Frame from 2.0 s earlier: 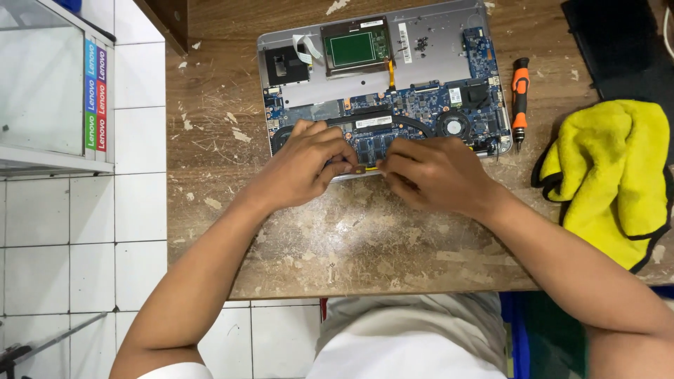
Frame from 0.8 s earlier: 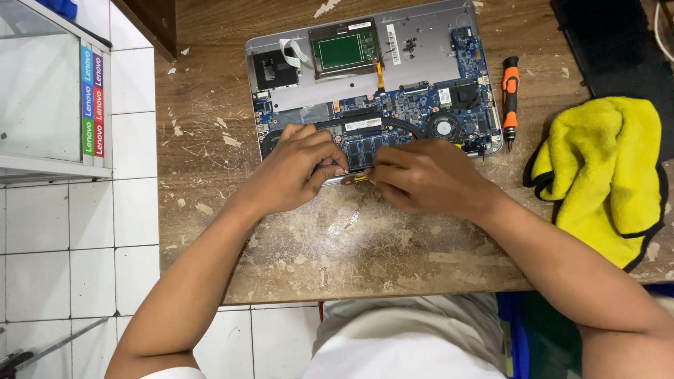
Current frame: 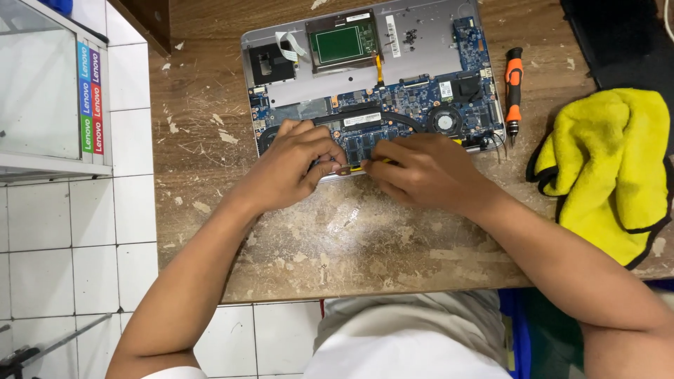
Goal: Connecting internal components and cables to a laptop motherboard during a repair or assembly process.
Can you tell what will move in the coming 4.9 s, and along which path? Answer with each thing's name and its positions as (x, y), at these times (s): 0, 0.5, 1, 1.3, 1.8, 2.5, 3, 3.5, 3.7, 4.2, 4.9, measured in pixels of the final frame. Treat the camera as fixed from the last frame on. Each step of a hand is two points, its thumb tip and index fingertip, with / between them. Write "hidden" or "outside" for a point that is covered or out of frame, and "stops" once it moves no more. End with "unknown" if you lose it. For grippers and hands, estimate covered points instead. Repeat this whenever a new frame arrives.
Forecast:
open silver laptop with exposed motherboard: (369, 86) (369, 86) (369, 86) (369, 86) (369, 86) (369, 86) (369, 86) (369, 86) (369, 86) (371, 83) (374, 60)
small yellow-handled brush: (394, 160) (397, 160) (395, 159) (388, 161) (388, 160) (387, 159) (390, 159) (398, 157) (411, 161) (385, 208) (450, 142)
left hand: (340, 168)/(340, 168) (338, 167)/(341, 168) (339, 168)/(340, 168) (340, 169)/(340, 168) (340, 170)/(340, 168) (339, 168)/(341, 169) (339, 167)/(340, 168) (339, 167)/(340, 168) (339, 170)/(341, 168) (346, 179)/(348, 159) (385, 146)/(381, 133)
right hand: (374, 169)/(382, 178) (376, 169)/(383, 178) (379, 170)/(381, 178) (373, 174)/(372, 178) (374, 173)/(374, 177) (373, 174)/(373, 179) (374, 173)/(376, 177) (382, 169)/(384, 177) (390, 176)/(395, 181) (386, 222)/(369, 221) (427, 136)/(421, 132)

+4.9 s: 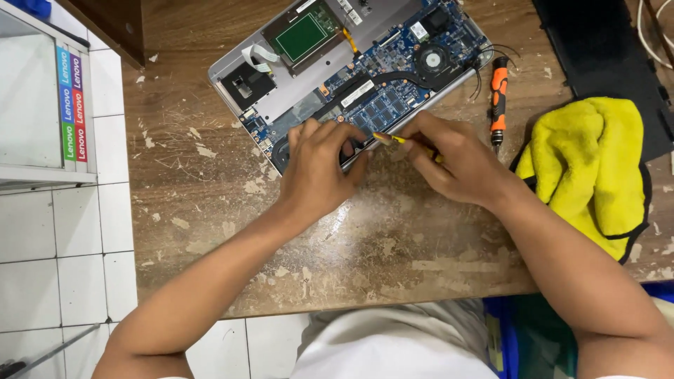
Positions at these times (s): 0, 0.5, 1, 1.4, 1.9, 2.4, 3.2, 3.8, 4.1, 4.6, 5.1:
small yellow-handled brush: (428, 154) (418, 157) (412, 162) (416, 163) (418, 158) (419, 162) (422, 155) (420, 162) (415, 162) (418, 157) (416, 164)
left hand: (364, 157)/(359, 144) (360, 150)/(362, 147) (360, 151)/(358, 147) (360, 152)/(359, 139) (362, 150)/(363, 128) stops
right hand: (404, 147)/(398, 143) (400, 145)/(392, 143) (392, 153)/(389, 153) (395, 154)/(390, 156) (398, 146)/(392, 148) (398, 152)/(395, 155) (401, 146)/(397, 148) (397, 150)/(394, 151) (393, 150)/(390, 152) (396, 146)/(393, 147) (394, 152)/(391, 153)

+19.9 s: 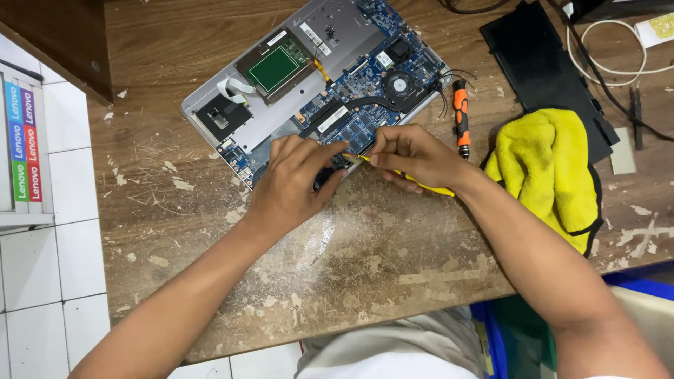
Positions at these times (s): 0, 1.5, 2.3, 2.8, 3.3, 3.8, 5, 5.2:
small yellow-handled brush: (398, 174) (400, 176) (396, 179) (398, 174) (403, 175) (401, 178) (408, 162) (405, 169)
left hand: (338, 173)/(346, 147) (341, 171)/(342, 139) (340, 171)/(340, 134) (341, 171)/(340, 131) (339, 170)/(340, 130) (342, 169)/(341, 129) (344, 176)/(343, 169) (342, 175)/(344, 168)
right hand: (373, 162)/(373, 165) (375, 163)/(374, 164) (373, 166)/(371, 167) (372, 163)/(372, 166) (375, 163)/(375, 167) (374, 166)/(375, 171) (386, 155)/(381, 140) (372, 168)/(369, 164)

